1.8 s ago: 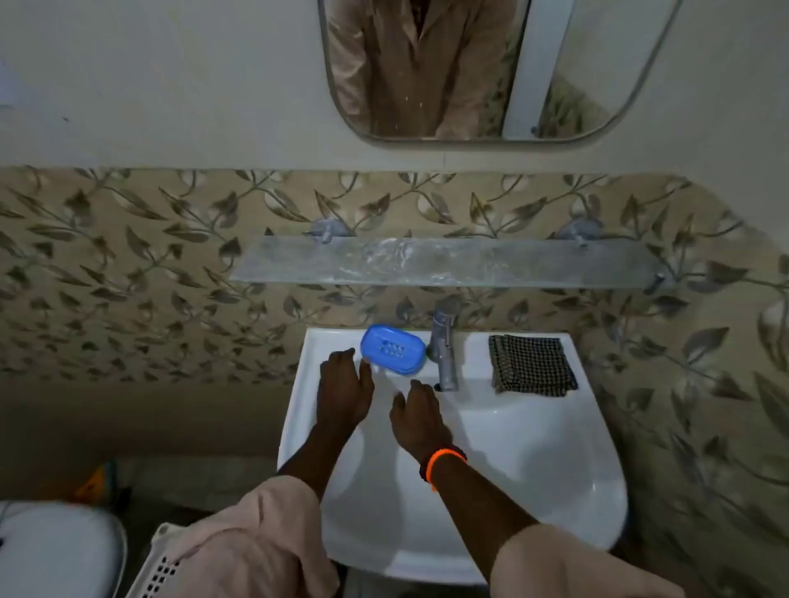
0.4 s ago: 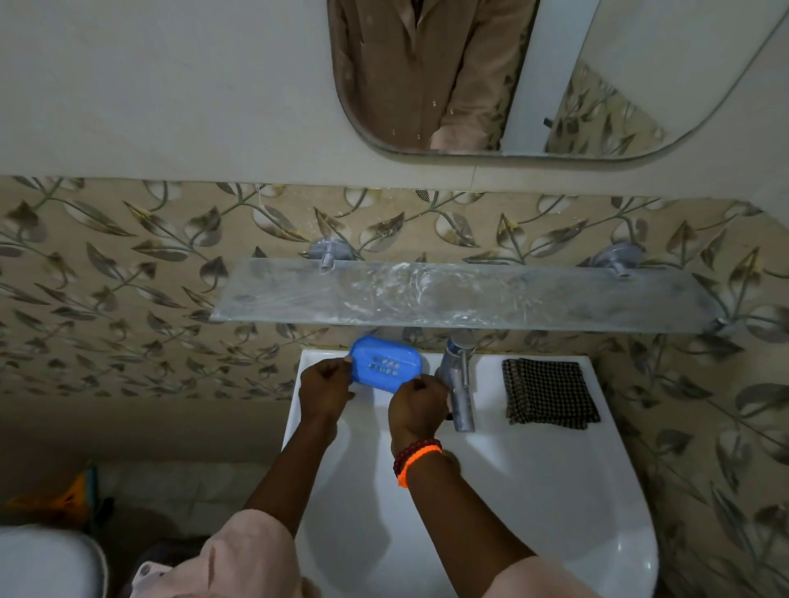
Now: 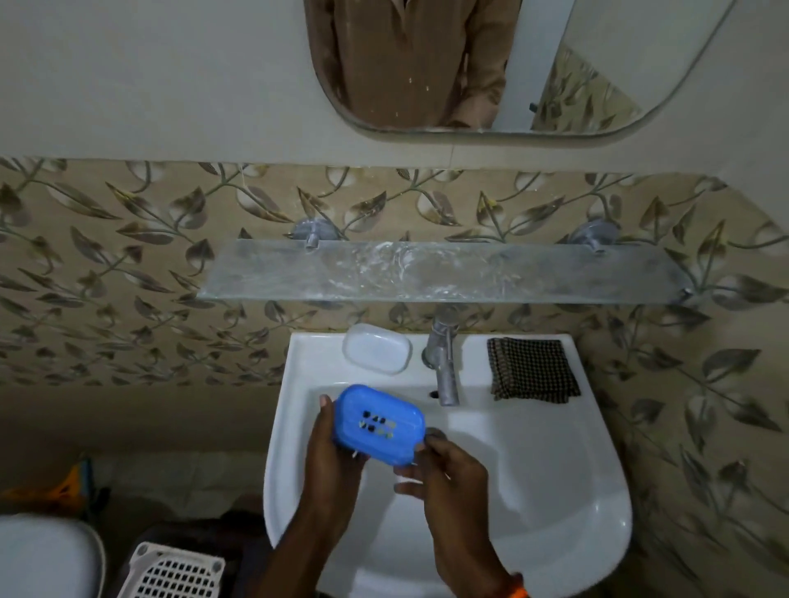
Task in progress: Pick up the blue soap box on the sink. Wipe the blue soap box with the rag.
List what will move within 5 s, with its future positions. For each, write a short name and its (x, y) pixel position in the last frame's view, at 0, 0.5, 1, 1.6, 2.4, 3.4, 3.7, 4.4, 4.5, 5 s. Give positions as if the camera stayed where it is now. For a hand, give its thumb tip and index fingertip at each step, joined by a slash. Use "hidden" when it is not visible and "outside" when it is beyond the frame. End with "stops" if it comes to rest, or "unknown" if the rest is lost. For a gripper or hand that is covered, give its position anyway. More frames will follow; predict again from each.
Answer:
blue soap box: (380, 424) (433, 465) (439, 480) (444, 468) (462, 494) (417, 492) (422, 473) (409, 468) (408, 474) (407, 477)
checkered rag: (533, 369) (533, 369) (533, 369) (538, 405) (487, 459) (439, 458) (438, 477) (435, 500) (428, 492) (429, 490)
left hand: (329, 401)/(366, 398) (385, 412)/(449, 428) (408, 433)/(464, 455) (406, 403)/(463, 439) (432, 414)/(492, 446) (403, 405)/(464, 442) (395, 396)/(458, 427) (378, 389)/(444, 419) stops
right hand: (420, 447)/(414, 441) (530, 441)/(535, 433) (506, 415)/(514, 389) (566, 383)/(562, 375) (483, 434)/(487, 445) (420, 436)/(424, 425) (445, 413)/(454, 417) (432, 408)/(440, 415) (428, 405)/(429, 416) (420, 417)/(425, 419)

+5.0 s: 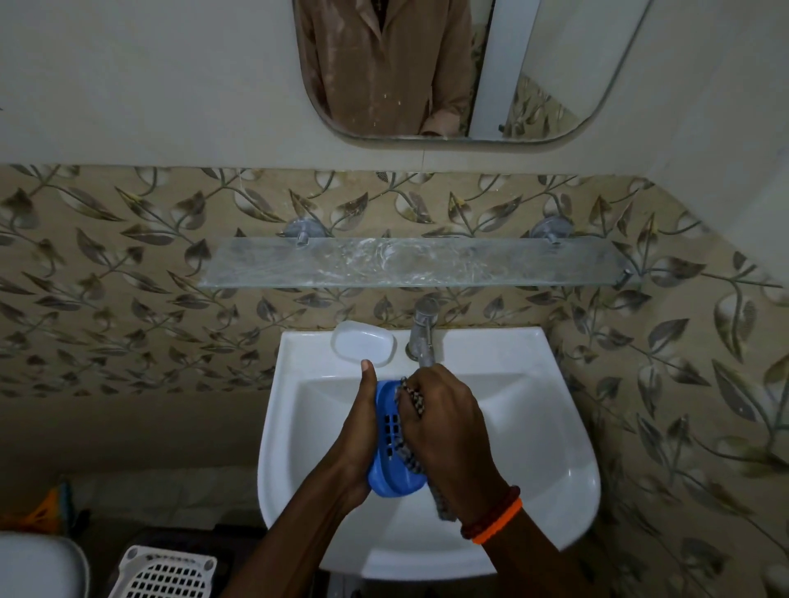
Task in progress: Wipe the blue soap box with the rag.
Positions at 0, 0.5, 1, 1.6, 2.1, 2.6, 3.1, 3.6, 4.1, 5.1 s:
blue soap box: (392, 439) (384, 434) (376, 436) (374, 444) (367, 428) (370, 402) (362, 406) (366, 417) (367, 432) (376, 441)
checkered rag: (412, 451) (403, 465) (408, 474) (397, 445) (398, 464) (405, 490) (462, 399) (383, 419) (383, 419) hidden
left hand: (360, 364)/(421, 392) (355, 362)/(413, 398) (343, 359)/(399, 398) (345, 368)/(403, 393) (348, 348)/(392, 394) (353, 327)/(398, 365) (328, 332)/(387, 366) (331, 344)/(389, 376) (334, 361)/(395, 387) (352, 369)/(406, 392)
right hand: (402, 384)/(407, 388) (396, 418)/(407, 422) (388, 418)/(400, 421) (384, 393)/(388, 394) (377, 440)/(382, 432) (381, 430)/(379, 425) (386, 427)/(386, 421) (373, 412)/(375, 411) (369, 410)/(369, 407) (374, 398)/(373, 398)

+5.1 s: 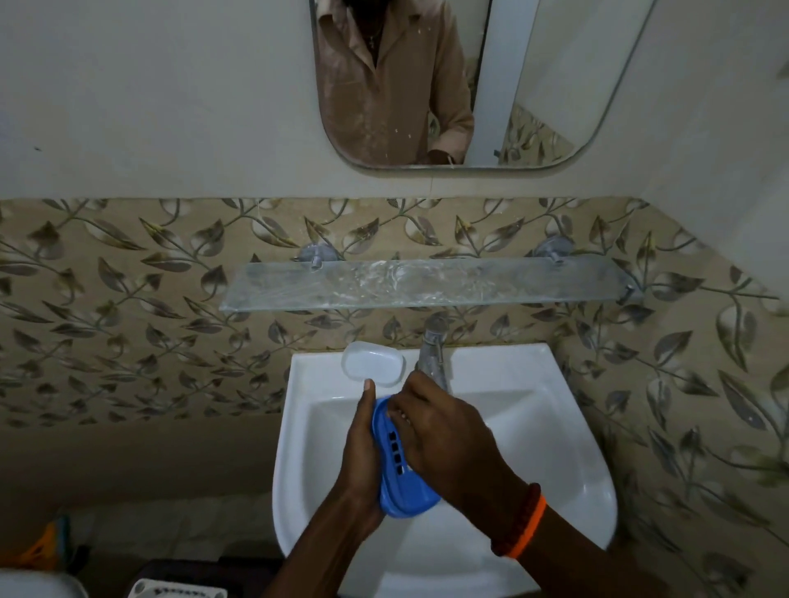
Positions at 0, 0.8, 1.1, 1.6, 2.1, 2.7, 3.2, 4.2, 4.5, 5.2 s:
blue soap box: (396, 459) (378, 418) (382, 422) (375, 426) (373, 422) (370, 434) (388, 432) (389, 423) (394, 419) (396, 425)
checkered rag: hidden (433, 520) (414, 529) (413, 500) (412, 473) (430, 433) (464, 460) (427, 484) (422, 482) (434, 495)
left hand: (369, 388)/(423, 409) (350, 353)/(401, 378) (351, 367)/(404, 376) (342, 364)/(397, 385) (335, 379)/(382, 376) (355, 358)/(420, 384) (395, 397)/(424, 415) (389, 379)/(418, 389) (396, 379)/(424, 386) (401, 375)/(423, 378)
right hand: (393, 415)/(391, 416) (400, 461)/(397, 454) (393, 459)/(395, 453) (405, 467)/(402, 460) (394, 474)/(387, 449) (441, 446)/(434, 443) (441, 409)/(426, 393) (408, 418)/(406, 425) (408, 398)/(407, 385) (415, 415)/(412, 415)

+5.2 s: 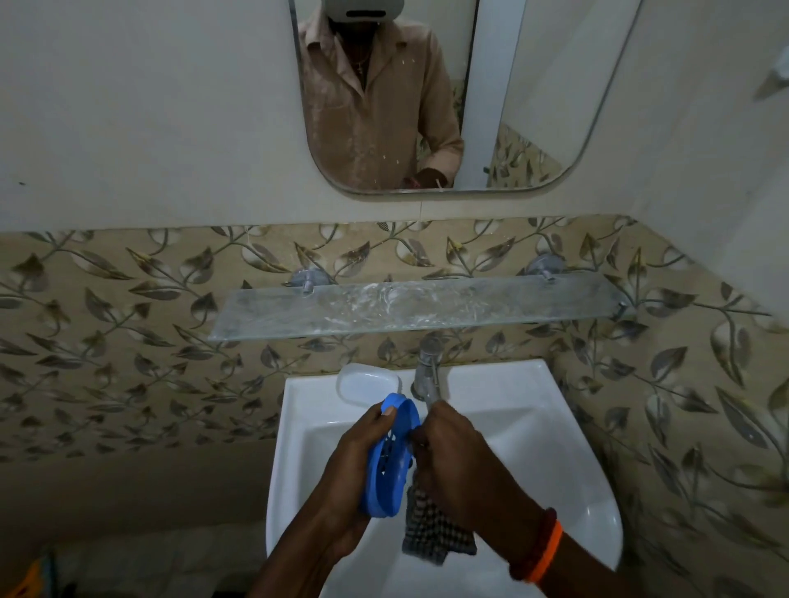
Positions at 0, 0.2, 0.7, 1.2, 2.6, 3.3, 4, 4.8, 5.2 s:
blue soap box: (391, 456) (388, 450) (388, 451) (397, 446) (382, 423) (391, 444) (384, 441) (377, 434) (381, 431)
checkered rag: (433, 528) (449, 512) (440, 506) (432, 500) (403, 457) (422, 469) (407, 481) (410, 516) (422, 525)
left hand: (394, 403)/(417, 404) (397, 403)/(414, 406) (397, 406)/(414, 417) (396, 400)/(423, 409) (377, 393)/(407, 388) (397, 408)/(423, 399) (383, 403)/(417, 407) (374, 397)/(404, 405) (379, 389)/(407, 393)
right hand: (411, 442)/(408, 443) (419, 447)/(412, 439) (420, 435)/(415, 435) (425, 419)/(420, 425) (399, 467)/(389, 432) (403, 428)/(417, 412) (410, 408)/(405, 406) (386, 429)/(384, 440) (397, 443)/(393, 451)

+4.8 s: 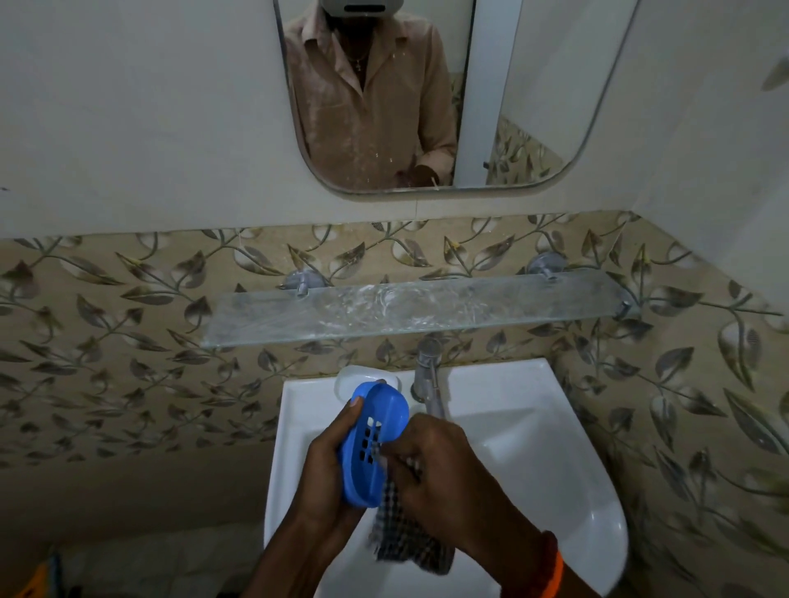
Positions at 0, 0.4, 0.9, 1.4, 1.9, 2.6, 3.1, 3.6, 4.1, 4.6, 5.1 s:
blue soap box: (372, 443) (377, 439) (376, 425) (380, 417) (390, 399) (398, 411) (414, 414) (412, 437) (421, 436) (426, 437) (420, 451)
checkered rag: (407, 528) (420, 537) (404, 519) (423, 438) (422, 552) (442, 572) (442, 585) (481, 491) (476, 552) (482, 544) (465, 500)
left hand: (369, 405)/(400, 412) (374, 397)/(403, 399) (371, 383)/(404, 405) (370, 381)/(409, 386) (376, 372)/(392, 340) (374, 383)/(405, 367) (395, 396)/(437, 398) (408, 405)/(442, 398) (407, 401)/(438, 398) (412, 403)/(431, 388) (424, 420)/(453, 411)
right hand: (381, 438)/(380, 448) (393, 451)/(389, 460) (391, 459)/(384, 470) (411, 439)/(402, 406) (396, 460)/(381, 445) (427, 482)/(401, 463) (415, 474)/(398, 462) (432, 399)/(435, 400) (435, 473)/(427, 467) (440, 450)/(455, 449) (441, 389)/(445, 399)

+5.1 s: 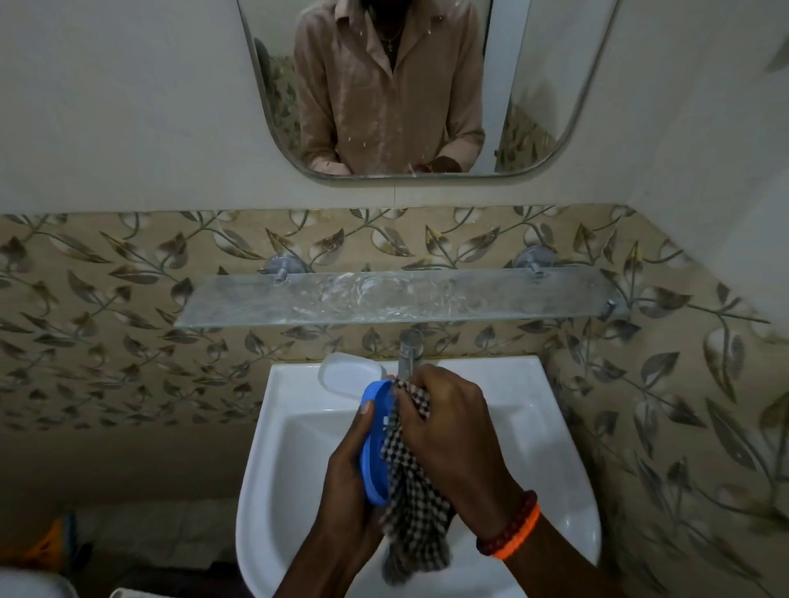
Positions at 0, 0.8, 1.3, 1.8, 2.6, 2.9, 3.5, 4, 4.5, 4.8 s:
blue soap box: (377, 441) (382, 436) (372, 414) (392, 418) (385, 441) (380, 442) (372, 447) (380, 449) (409, 399) (399, 399)
checkered rag: (413, 493) (417, 479) (432, 522) (449, 508) (422, 524) (439, 477) (441, 497) (464, 517) (424, 510) (403, 525)
left hand: (383, 412)/(417, 404) (376, 401)/(407, 390) (353, 379)/(396, 381) (366, 390)/(396, 392) (364, 397)/(383, 442) (363, 401)/(386, 434) (361, 391)/(376, 436) (369, 388)/(399, 375) (355, 392)/(368, 403) (368, 393)/(396, 417)
right hand: (401, 382)/(405, 392) (399, 386)/(398, 388) (396, 444)/(397, 447) (446, 447)/(444, 432) (404, 435)/(392, 415) (402, 427)/(390, 408) (398, 431)/(386, 420) (419, 422)/(410, 437) (400, 440)/(407, 433) (397, 457)/(399, 437)

